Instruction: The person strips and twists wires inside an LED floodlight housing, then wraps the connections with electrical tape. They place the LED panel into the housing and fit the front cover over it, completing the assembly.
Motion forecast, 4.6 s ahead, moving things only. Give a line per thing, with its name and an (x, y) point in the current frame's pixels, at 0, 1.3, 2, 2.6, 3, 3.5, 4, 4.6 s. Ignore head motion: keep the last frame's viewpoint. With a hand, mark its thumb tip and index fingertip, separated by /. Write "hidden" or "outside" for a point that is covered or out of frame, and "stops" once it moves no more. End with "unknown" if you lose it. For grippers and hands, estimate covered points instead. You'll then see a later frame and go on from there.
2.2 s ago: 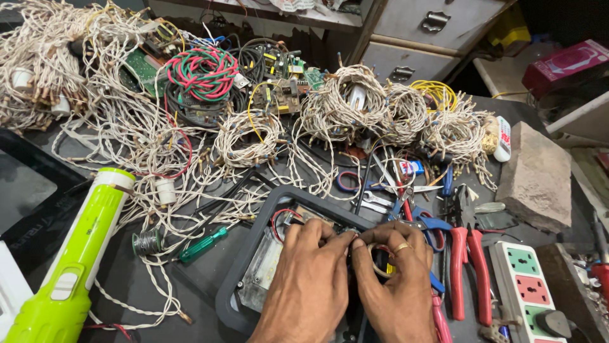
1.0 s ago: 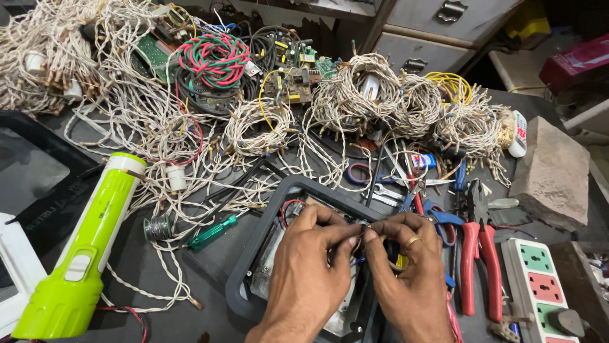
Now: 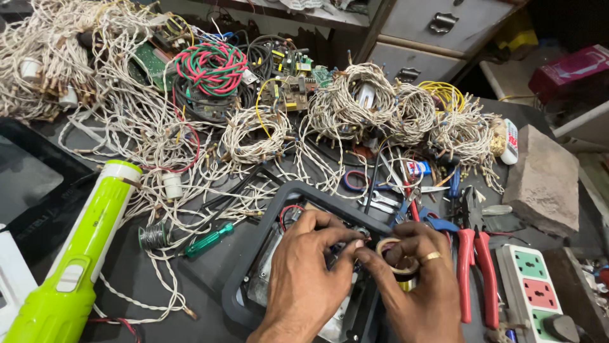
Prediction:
black electrical tape roll: (396, 256) (385, 249) (370, 239) (383, 221) (385, 233) (377, 262) (368, 212) (378, 220)
right hand: (365, 256)/(390, 256) (361, 277)/(376, 256) (388, 242)/(381, 243) (392, 251)/(377, 223) (382, 260)/(378, 231) (373, 285)/(374, 267) (380, 232)/(382, 214) (385, 254)/(374, 227)

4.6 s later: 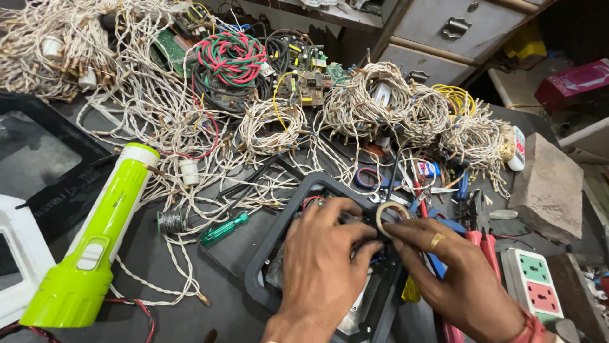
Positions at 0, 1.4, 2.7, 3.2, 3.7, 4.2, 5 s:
black electrical tape roll: (392, 220) (375, 218) (406, 244) (406, 253) (402, 262) (394, 284) (390, 287)
thin blue and red floodlight wires: (370, 242) (356, 237) (379, 247) (384, 244) hidden hidden hidden
left hand: (375, 247)/(371, 234) (364, 246)/(349, 206) (389, 250)/(380, 235) (384, 244)/(386, 234) stops
right hand: (398, 254)/(388, 226) (395, 251)/(380, 223) (395, 269)/(407, 227) (390, 271)/(414, 225) (385, 279)/(406, 234) (378, 297)/(398, 252) (374, 289)/(390, 266)

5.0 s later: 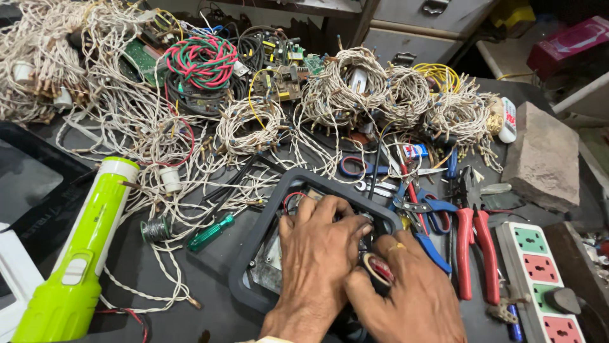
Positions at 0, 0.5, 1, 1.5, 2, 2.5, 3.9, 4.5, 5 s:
black electrical tape roll: (379, 271) (415, 267) hidden hidden hidden hidden hidden (428, 230) (385, 214)
thin blue and red floodlight wires: hidden (356, 226) (346, 223) (348, 221) (352, 222) (356, 224) (352, 215) (358, 208) (350, 209)
left hand: (363, 230)/(363, 221) (349, 223)/(353, 212) (337, 220)/(342, 203) (345, 225)/(342, 207) (343, 221)/(343, 209) (360, 231)/(359, 216) (347, 218)/(344, 212) (349, 215)/(348, 206) (348, 214)/(337, 177)
right hand: (363, 274)/(378, 250) (398, 264)/(418, 234) (366, 232)/(356, 207) (360, 222)/(360, 212) (373, 239)/(367, 223) (370, 237)/(370, 227) (376, 209)/(378, 203) (421, 252)/(426, 241) (372, 240)/(379, 211)

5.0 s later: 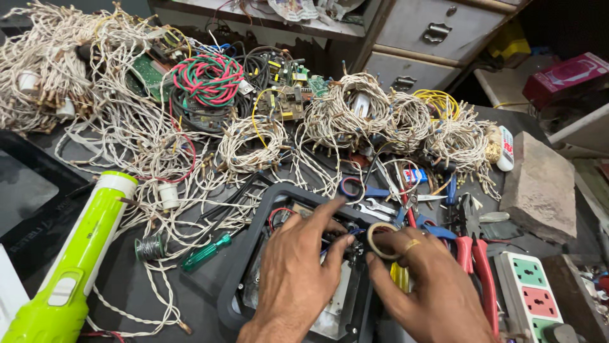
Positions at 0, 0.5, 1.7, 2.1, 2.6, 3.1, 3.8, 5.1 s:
black electrical tape roll: (384, 240) (369, 243) (366, 213) (366, 221) (355, 246) (367, 215) (366, 226) (371, 241)
thin blue and red floodlight wires: (350, 234) (346, 234) (329, 237) (337, 237) (332, 239) (328, 241) hidden (327, 242)
left hand: (347, 239)/(339, 201) (343, 238)/(342, 222) (342, 239)/(328, 202) (337, 233)/(338, 222) (334, 236)/(330, 227) (339, 241)/(333, 200) (340, 234)/(335, 226) (338, 241)/(334, 217)
right hand: (371, 266)/(378, 236) (358, 270)/(364, 240) (367, 234)/(366, 217) (358, 243)/(360, 219) (342, 258)/(351, 245) (381, 229)/(382, 208) (350, 247)/(356, 221) (356, 260)/(366, 239)

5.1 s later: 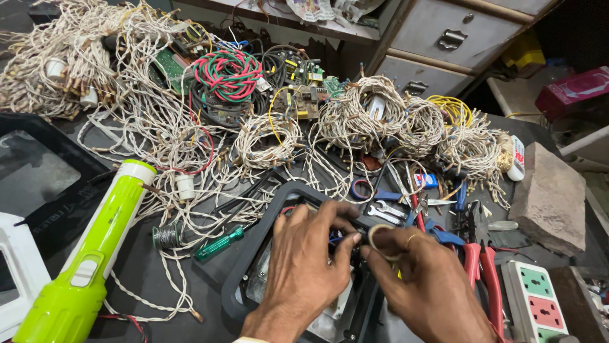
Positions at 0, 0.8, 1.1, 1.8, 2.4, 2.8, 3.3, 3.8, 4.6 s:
black electrical tape roll: (384, 241) (364, 215) (373, 214) (374, 242) (379, 250) (378, 256) (389, 269) (401, 283) hidden
left hand: (353, 238)/(351, 215) (352, 241)/(343, 197) (361, 248)/(346, 223) (350, 230)/(347, 226) (351, 231)/(344, 230) (352, 238)/(352, 231) (343, 229)/(341, 221) (344, 230)/(344, 203) (332, 222)/(328, 203)
right hand: (369, 258)/(380, 239) (387, 239)/(374, 211) (376, 245)/(370, 217) (357, 262)/(360, 238) (371, 277)/(375, 258) (366, 276)/(370, 238) (366, 334)/(358, 312) (394, 253)/(386, 226) (364, 242)/(363, 236)

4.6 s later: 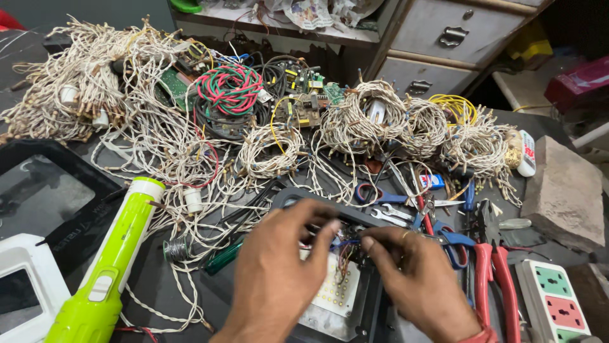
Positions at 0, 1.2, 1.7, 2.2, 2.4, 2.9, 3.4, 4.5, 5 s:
dark grey LED floodlight housing: (312, 273) (308, 272) (310, 271) (311, 272) (316, 267) (344, 264) (350, 213) (330, 263) (328, 255)
thin blue and red floodlight wires: (347, 246) (336, 241) (342, 246) (318, 285) stops
left hand: (330, 228)/(326, 210) (289, 230)/(267, 188) (289, 236)/(293, 205) (291, 238)/(263, 195) (290, 245)/(266, 210) (312, 213)/(289, 177) (310, 211)/(296, 186) (287, 211)/(270, 190) (276, 200)/(264, 188)
right hand: (367, 246)/(366, 240) (342, 261)/(347, 220) (345, 261)/(339, 231) (365, 253)/(366, 211) (380, 228)/(386, 211) (417, 248)/(417, 235) (374, 281)/(380, 252) (413, 325)/(408, 309) (425, 329)/(420, 316)

